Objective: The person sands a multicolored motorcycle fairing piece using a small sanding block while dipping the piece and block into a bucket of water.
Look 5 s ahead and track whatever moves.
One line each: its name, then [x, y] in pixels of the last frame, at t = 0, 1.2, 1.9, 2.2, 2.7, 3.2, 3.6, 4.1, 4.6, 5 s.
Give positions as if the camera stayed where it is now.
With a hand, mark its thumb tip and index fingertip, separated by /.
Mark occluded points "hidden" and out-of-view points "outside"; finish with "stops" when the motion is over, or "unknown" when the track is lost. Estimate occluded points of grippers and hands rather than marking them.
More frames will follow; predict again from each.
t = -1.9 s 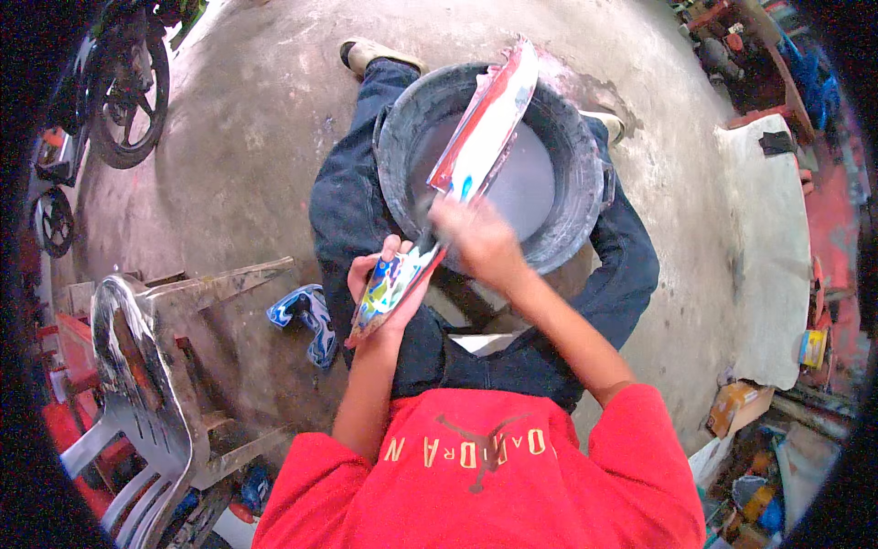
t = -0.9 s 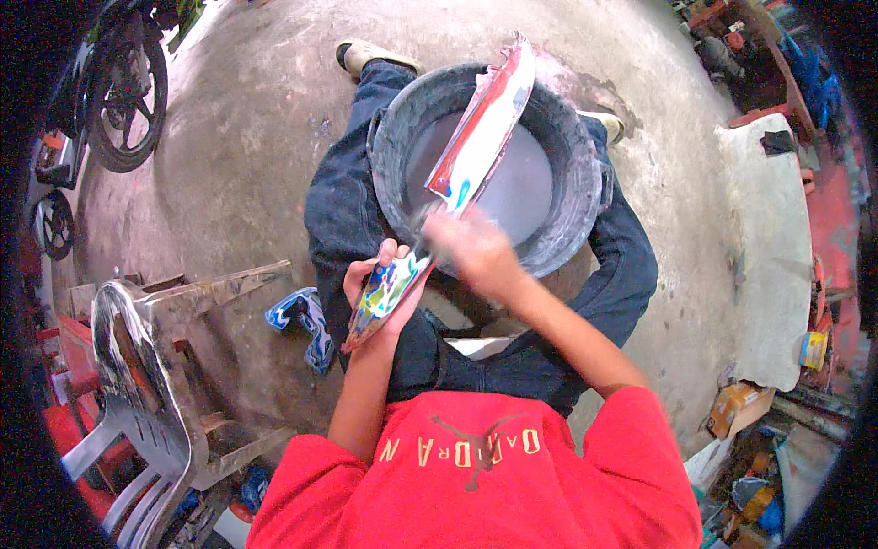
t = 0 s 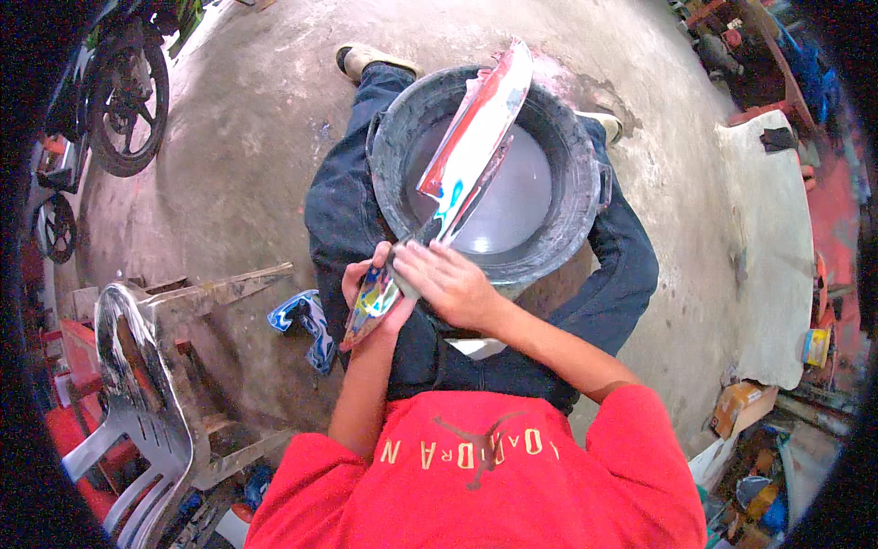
small dark gray sanding block: [401, 268] [516, 211] [426, 232] [465, 168] [404, 273] [420, 216] [434, 202] [464, 157] [410, 214] [408, 255]
right hand: [425, 286]/[403, 262] [521, 224]/[524, 219] [459, 257]/[441, 231] [479, 198]/[461, 170] [436, 269]/[413, 245] [453, 235]/[432, 213] [458, 226]/[442, 200] [467, 197]/[456, 166] [449, 227]/[435, 203] [439, 254]/[421, 227]

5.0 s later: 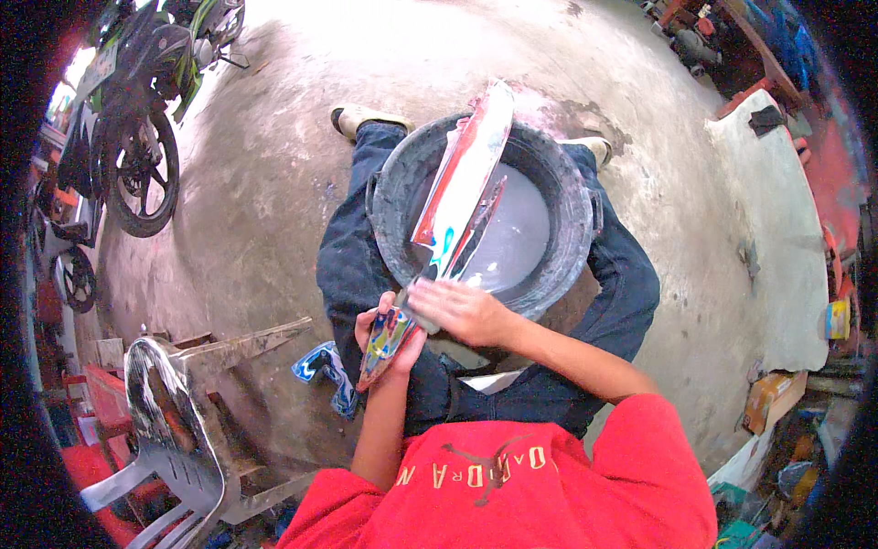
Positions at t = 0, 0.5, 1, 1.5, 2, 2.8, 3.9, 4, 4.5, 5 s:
multicolored motorcycle fairing piece: [440, 254] [446, 247] [444, 250] [442, 250] [450, 251] [441, 242] [456, 194] [456, 193] [471, 193] [451, 187]
small dark gray sanding block: [414, 305] [455, 219] [417, 263] [501, 248] [499, 238] [407, 270] [447, 195] [439, 201] [459, 159] [431, 176]
left hand: [374, 306]/[384, 309] [375, 308]/[385, 310] [375, 308]/[384, 311] [373, 307]/[383, 311] [372, 308]/[383, 309] [370, 302]/[379, 306] [369, 211]/[385, 214] [372, 196]/[388, 200] [372, 211]/[391, 224] [353, 210]/[375, 220]
right hand: [444, 301]/[424, 278] [463, 257]/[451, 232] [453, 279]/[435, 258] [513, 257]/[511, 253] [501, 236]/[499, 240] [444, 273]/[425, 255] [466, 215]/[447, 188] [461, 218]/[441, 190] [478, 196]/[457, 165] [478, 202]/[451, 167]

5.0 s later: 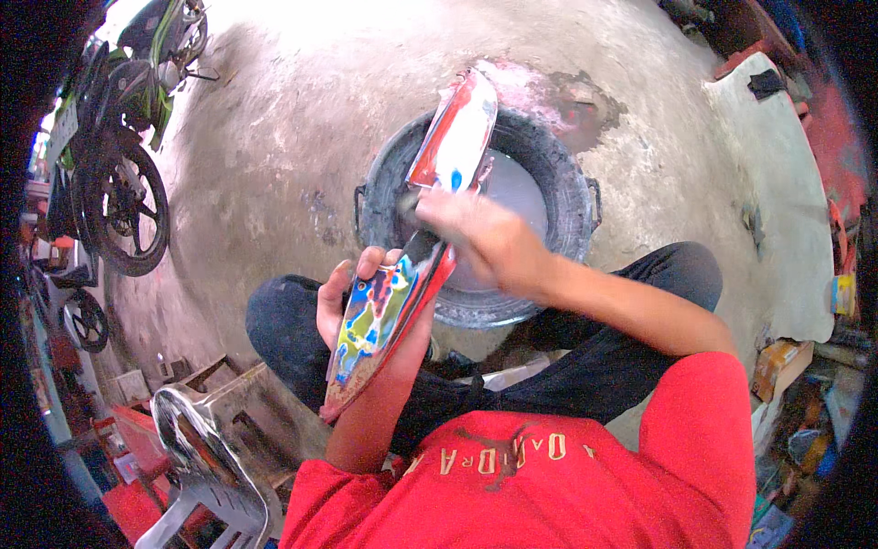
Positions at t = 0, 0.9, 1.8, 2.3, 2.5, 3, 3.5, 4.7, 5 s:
multicolored motorcycle fairing piece: [432, 224] [428, 220] [427, 222] [445, 212] [446, 217] [466, 218] [463, 214] [442, 212] [437, 215]
small dark gray sanding block: [410, 207] [414, 200] [394, 269] [433, 185] [400, 294] [411, 296] [428, 265] [416, 304] [401, 313]
left hand: [335, 264]/[358, 273] [322, 268]/[346, 280] [323, 257]/[347, 269] [336, 243]/[368, 252] [348, 238]/[385, 231] [368, 232]/[407, 222] [367, 233]/[408, 221] [340, 239]/[372, 248] [335, 241]/[368, 250]
right hand: [464, 226]/[430, 197] [457, 229]/[426, 205] [444, 269]/[410, 249] [463, 233]/[431, 206] [459, 295]/[416, 268] [460, 311]/[421, 280] [460, 302]/[421, 267] [472, 289]/[428, 271] [456, 304]/[418, 277]

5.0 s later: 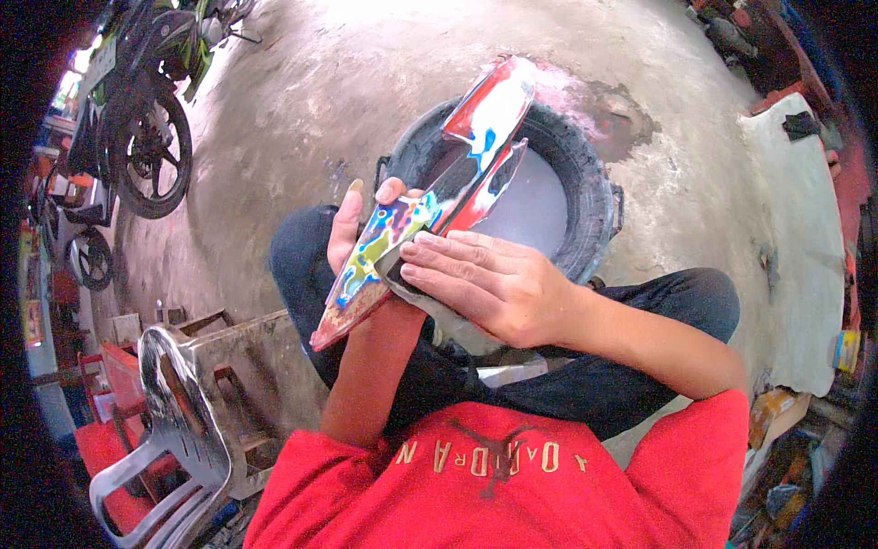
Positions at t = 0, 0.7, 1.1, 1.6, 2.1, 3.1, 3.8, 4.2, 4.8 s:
multicolored motorcycle fairing piece: [454, 180] [456, 175] [457, 177] [452, 176] [426, 148] [435, 158] [442, 152] [442, 154] [447, 158]
small dark gray sanding block: [402, 273] [424, 236] [466, 154] [454, 166] [440, 137] [431, 149] [432, 161] [410, 203] [442, 149]
left hand: [348, 192]/[379, 204] [359, 178]/[389, 188] [364, 170]/[393, 183] [357, 175]/[385, 188] [320, 155]/[353, 163] [331, 165]/[360, 175] [338, 158]/[365, 174] [337, 163]/[365, 178] [328, 167]/[365, 171]
right hand: [461, 274]/[425, 237] [473, 258]/[429, 222] [490, 190]/[462, 156] [490, 186]/[460, 152] [479, 170]/[445, 133] [484, 187]/[440, 147] [489, 182]/[447, 147] [482, 204]/[432, 170] [475, 181]/[445, 149]

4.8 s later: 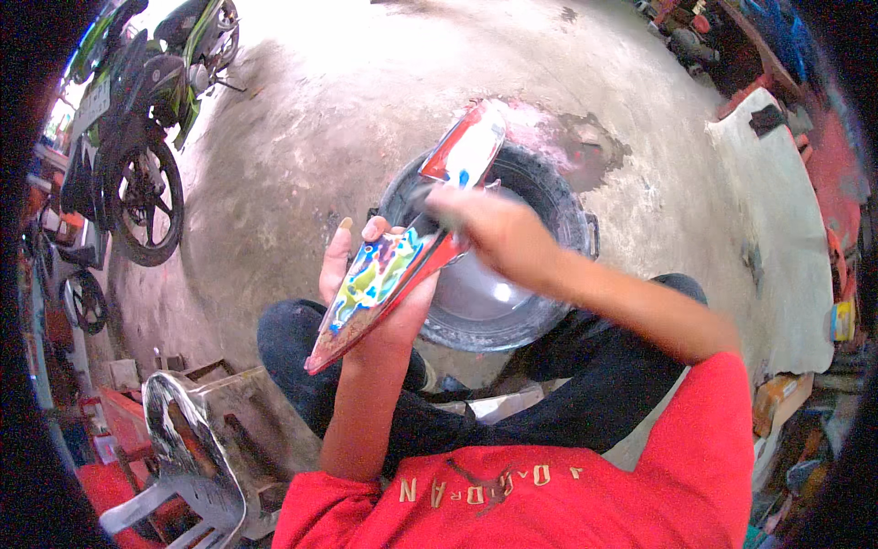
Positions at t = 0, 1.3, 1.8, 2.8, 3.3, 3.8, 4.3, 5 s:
small dark gray sanding block: [428, 205] [402, 247] [445, 196] [408, 250] [422, 222] [392, 277] [433, 205] [399, 250]
left hand: [328, 227]/[362, 230] [336, 228]/[362, 237] [340, 223]/[375, 212] [342, 224]/[369, 233] [342, 227]/[371, 227] [337, 227]/[366, 236] [341, 229]/[374, 220] [336, 228]/[374, 221]
right hand: [459, 231]/[431, 205] [453, 257]/[423, 232] [469, 231]/[433, 204] [473, 255]/[423, 228] [461, 250]/[430, 219] [464, 293]/[404, 269] [469, 235]/[433, 205] [457, 272]/[407, 244]

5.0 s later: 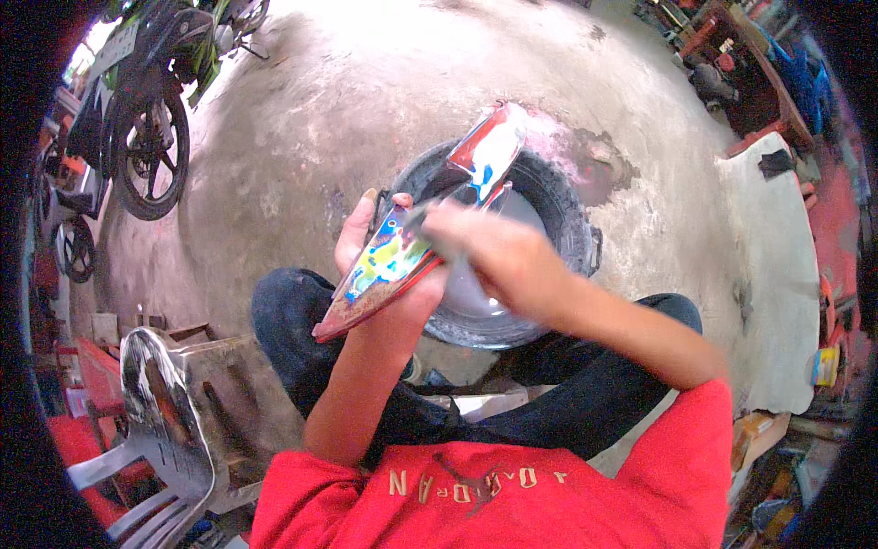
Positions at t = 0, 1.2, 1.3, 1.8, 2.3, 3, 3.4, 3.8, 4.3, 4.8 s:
multicolored motorcycle fairing piece: [457, 202] [457, 205] [470, 208] [459, 204] [440, 212] [438, 209] [429, 207] [434, 191] [411, 169] [417, 211]
small dark gray sanding block: [423, 228] [410, 236] [393, 294] [493, 171] [441, 199] [418, 223] [439, 202] [502, 157] [490, 143] [474, 157]
left hand: [361, 197]/[402, 196] [356, 208]/[398, 190] [379, 200]/[431, 188] [367, 195]/[408, 188] [352, 197]/[375, 212] [340, 204]/[364, 222] [335, 206]/[363, 219] [348, 224]/[367, 207] [222, 246]/[299, 163] [457, 200]/[467, 184]
right hand: [475, 259]/[433, 223] [450, 262]/[421, 226] [447, 306]/[411, 272] [504, 194]/[485, 167] [485, 220]/[449, 194] [467, 253]/[432, 225] [481, 229]/[453, 203] [512, 157]/[508, 158] [490, 143]/[477, 140] [480, 158]/[471, 152]

